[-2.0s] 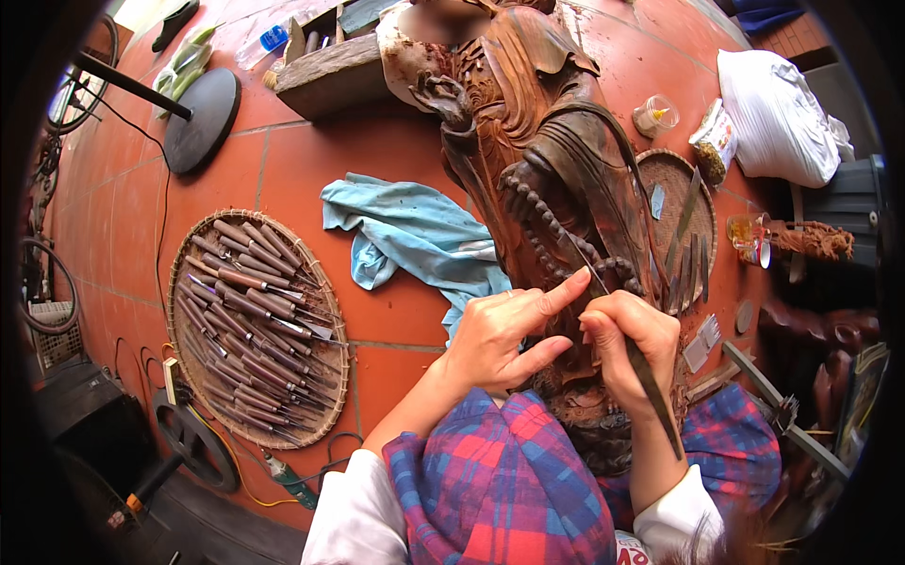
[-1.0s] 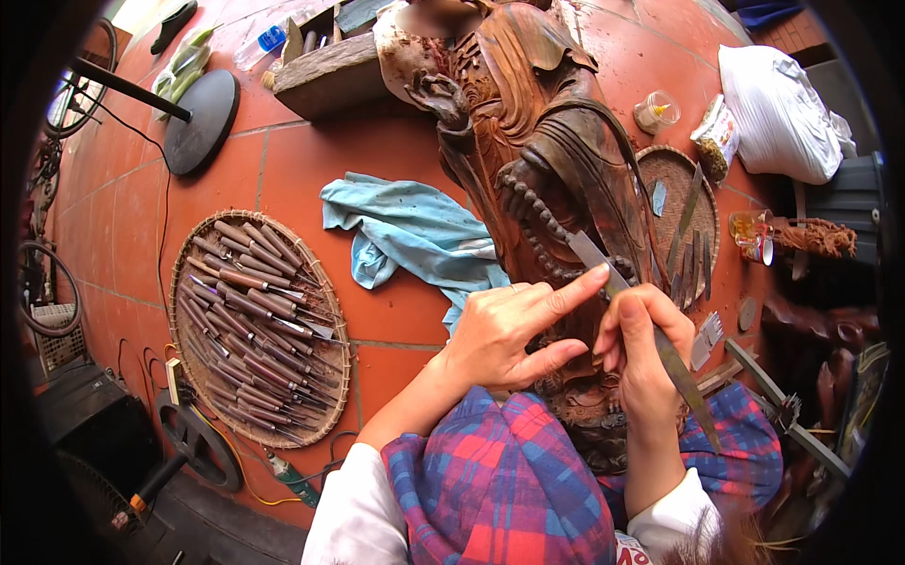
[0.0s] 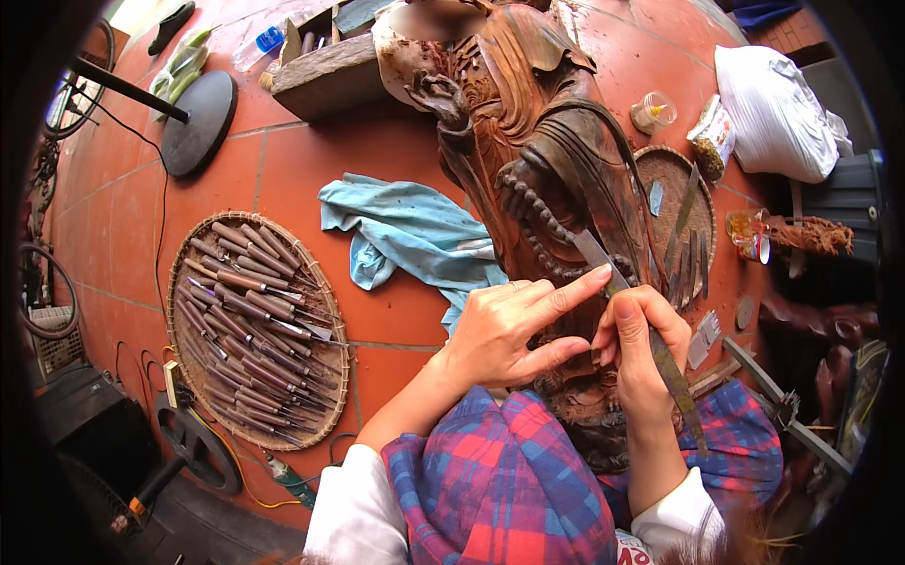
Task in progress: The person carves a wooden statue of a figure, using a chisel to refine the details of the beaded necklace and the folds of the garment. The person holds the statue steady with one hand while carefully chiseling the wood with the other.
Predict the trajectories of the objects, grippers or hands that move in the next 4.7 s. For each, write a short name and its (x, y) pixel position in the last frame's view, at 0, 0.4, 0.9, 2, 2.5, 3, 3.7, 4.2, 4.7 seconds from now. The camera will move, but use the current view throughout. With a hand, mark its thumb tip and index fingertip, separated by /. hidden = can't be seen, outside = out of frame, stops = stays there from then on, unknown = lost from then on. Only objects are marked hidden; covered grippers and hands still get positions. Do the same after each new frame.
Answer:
long flat metal chisel: (648, 332) (643, 339) (639, 352) (635, 353) (607, 348) (622, 352) (640, 354) (644, 326) (636, 326)
left hand: (583, 351)/(602, 269) (579, 361)/(593, 280) (584, 370)/(598, 277) (580, 364)/(594, 282) (576, 359)/(586, 273) (583, 360)/(596, 274) (588, 365)/(603, 266) (594, 365)/(607, 260) (586, 356)/(583, 237)
right hand: (621, 300)/(605, 322) (611, 312)/(599, 330) (607, 317)/(596, 332) (592, 325)/(594, 331) (566, 324)/(572, 325) (575, 324)/(582, 322) (589, 315)/(586, 315) (601, 301)/(594, 314) (579, 280)/(572, 289)

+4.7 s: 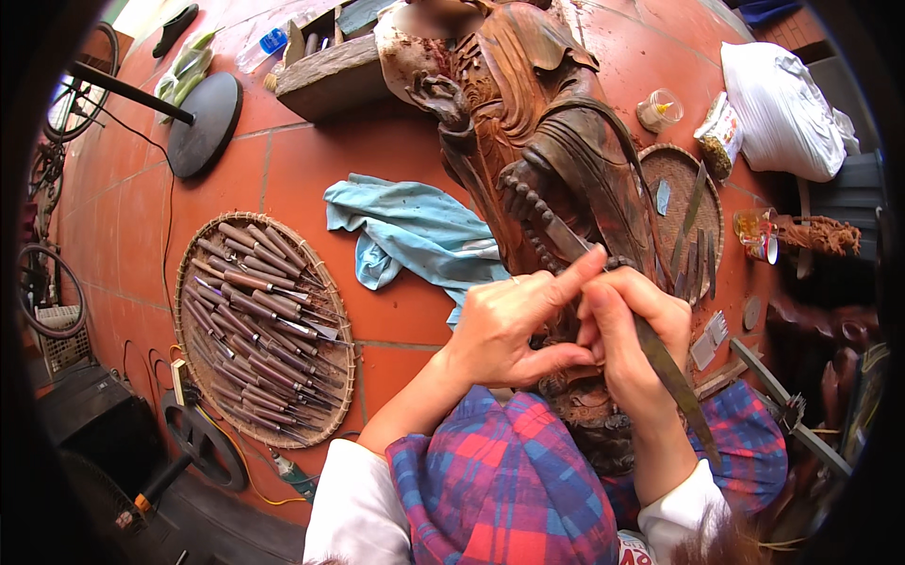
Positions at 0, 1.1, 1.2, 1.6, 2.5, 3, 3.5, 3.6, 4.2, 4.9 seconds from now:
long flat metal chisel: (641, 331) (655, 289) (668, 301) (665, 295) (627, 345) (685, 349) (655, 357) (652, 358) (681, 336) (683, 347)
left hand: (590, 359)/(589, 240) (609, 342)/(591, 215) (612, 348)/(599, 223) (612, 344)/(599, 219) (590, 364)/(593, 257) (481, 303)/(502, 294) (505, 309)/(504, 313) stops
right hand: (584, 282)/(577, 292) (618, 236)/(599, 275) (629, 244)/(610, 284) (632, 236)/(609, 277) (584, 305)/(579, 305) (664, 314)/(640, 329) (614, 302)/(632, 305) (616, 300)/(632, 304) (607, 298)/(617, 299) (607, 295)/(616, 303)

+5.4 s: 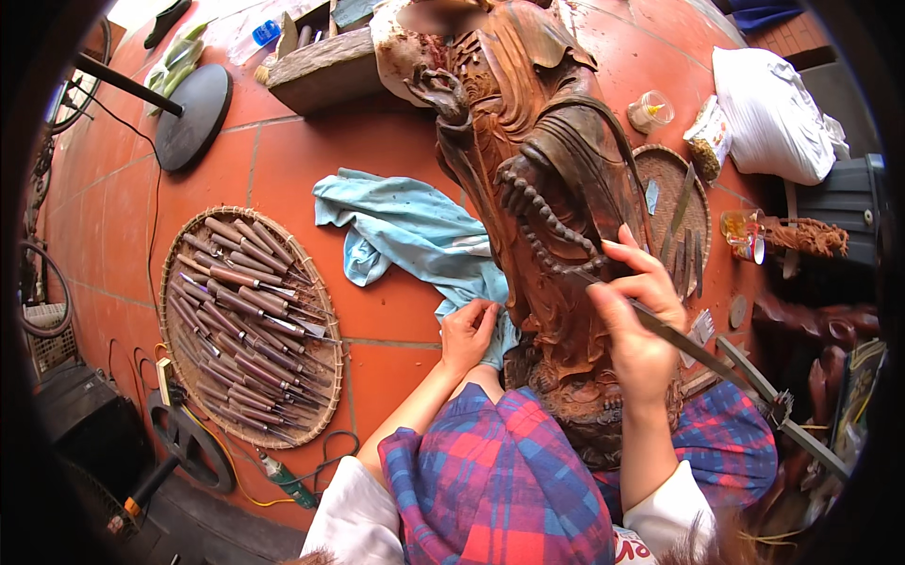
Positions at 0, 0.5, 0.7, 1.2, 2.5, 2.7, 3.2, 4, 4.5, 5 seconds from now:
long flat metal chisel: (672, 335) (691, 338) (680, 332) (693, 324) (706, 318) (716, 304) (661, 316) (715, 324) (687, 313) (704, 315)
left hand: (495, 306)/(494, 308) (494, 306)/(494, 309) (494, 306)/(494, 309) (493, 305)/(493, 309) (495, 306)/(494, 308) (494, 306)/(493, 308) (487, 304)/(485, 308) (505, 320)/(501, 316) (510, 313)/(507, 302) (511, 311)/(510, 299)
right hand: (602, 288)/(609, 296) (614, 290)/(621, 299) (601, 290)/(614, 297) (614, 282)/(622, 295) (629, 273)/(635, 280) (633, 272)/(635, 283) (608, 282)/(612, 284) (628, 277)/(630, 282) (613, 282)/(619, 285) (630, 278)/(637, 286)

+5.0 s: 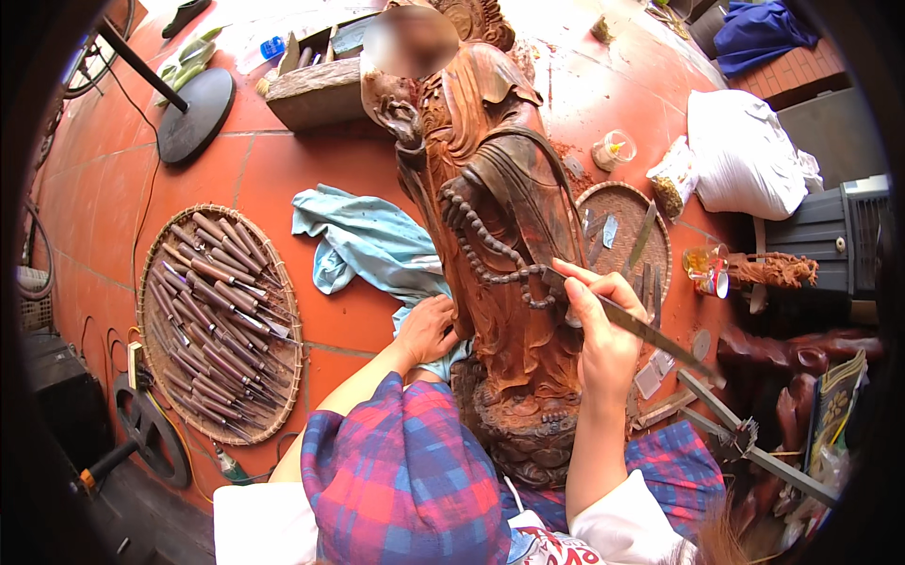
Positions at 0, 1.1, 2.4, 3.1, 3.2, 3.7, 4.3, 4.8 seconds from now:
long flat metal chisel: (633, 325) (629, 304) (644, 283) (650, 260) (636, 255) (638, 227) (629, 212) (638, 238)
right hand: (558, 289)/(566, 298) (554, 282)/(564, 290) (568, 264)/(569, 270) (583, 261)/(587, 254) (555, 264)/(557, 261) (572, 237)/(575, 236) (562, 233)/(563, 236) (572, 247)/(574, 245)

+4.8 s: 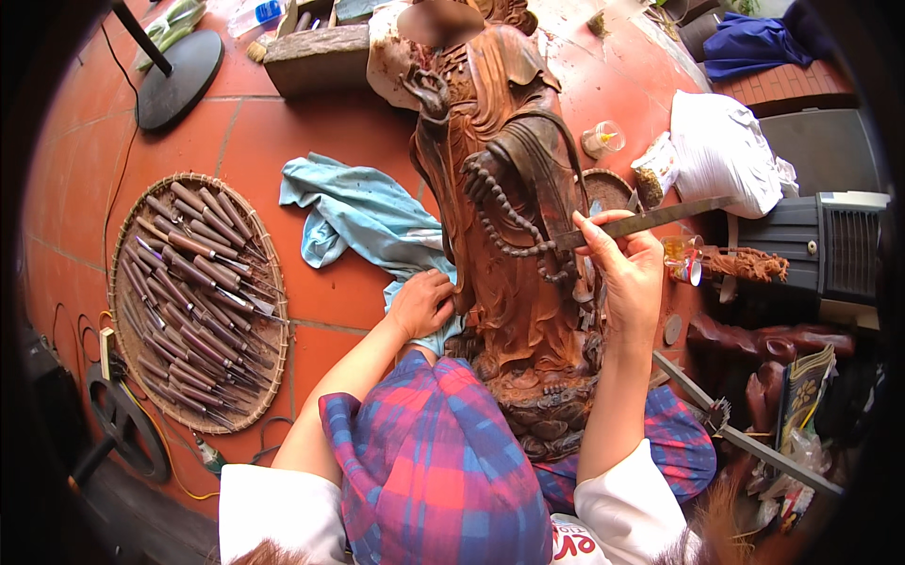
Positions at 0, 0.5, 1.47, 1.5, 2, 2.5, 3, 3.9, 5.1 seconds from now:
long flat metal chisel: (645, 220) (804, 206) (587, 132) (572, 142) (467, 284) (457, 270) (469, 259) (488, 229) (453, 288)
left hand: (451, 302)/(452, 293) (443, 289)/(430, 287) (539, 241)/(545, 225) (533, 243)/(537, 224) (537, 283)/(518, 219) (519, 255)/(492, 202) (509, 258)/(496, 198) (499, 234)/(494, 205) (476, 268)/(478, 199)
right hand: (585, 224)/(586, 222) (776, 225)/(759, 211) (604, 121)/(560, 181) (588, 129)/(544, 183) (431, 345)/(452, 311) (413, 328)/(410, 297) (407, 299)/(407, 285) (494, 247)/(475, 249) (415, 397)/(415, 339)

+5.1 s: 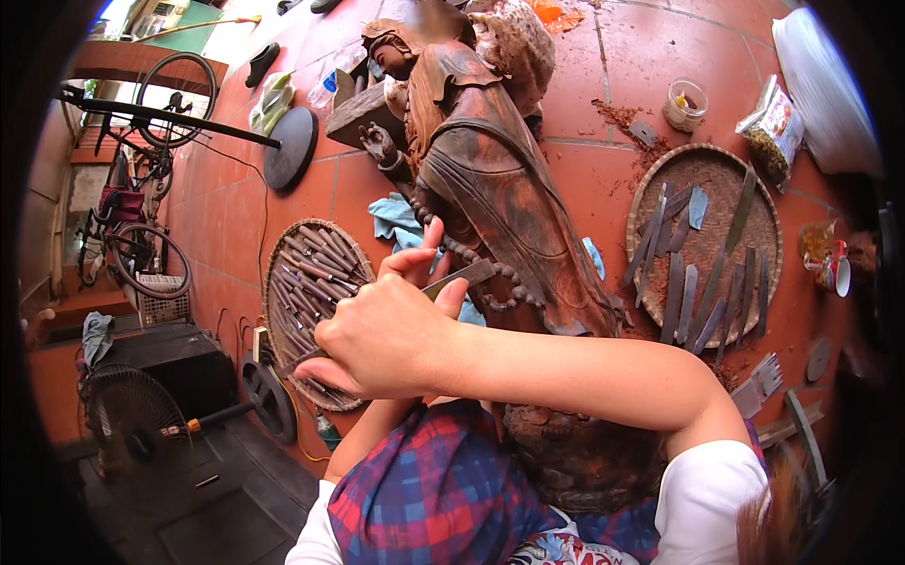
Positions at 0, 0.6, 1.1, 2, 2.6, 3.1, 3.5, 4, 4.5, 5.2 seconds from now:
long flat metal chisel: (385, 319) (413, 324) (375, 313) (353, 300) (350, 284) (385, 307) (400, 314) (421, 351) (418, 352) (411, 364)
left hand: (450, 298)/(428, 233) (486, 317)/(443, 256) (468, 303)/(444, 240) (480, 287)/(471, 256) (483, 289)/(470, 253) (475, 301)/(461, 261) (475, 294)/(467, 263) (482, 312)/(458, 272) (474, 316)/(452, 272) (481, 323)/(448, 279)
right hand: (299, 387)/(353, 355) (337, 382)/(374, 354) (316, 350)/(350, 326) (302, 338)/(345, 317) (292, 320)/(343, 309) (331, 340)/(361, 322) (353, 344)/(374, 330) (391, 378)/(397, 365) (384, 405)/(398, 377) (384, 427)/(404, 390)

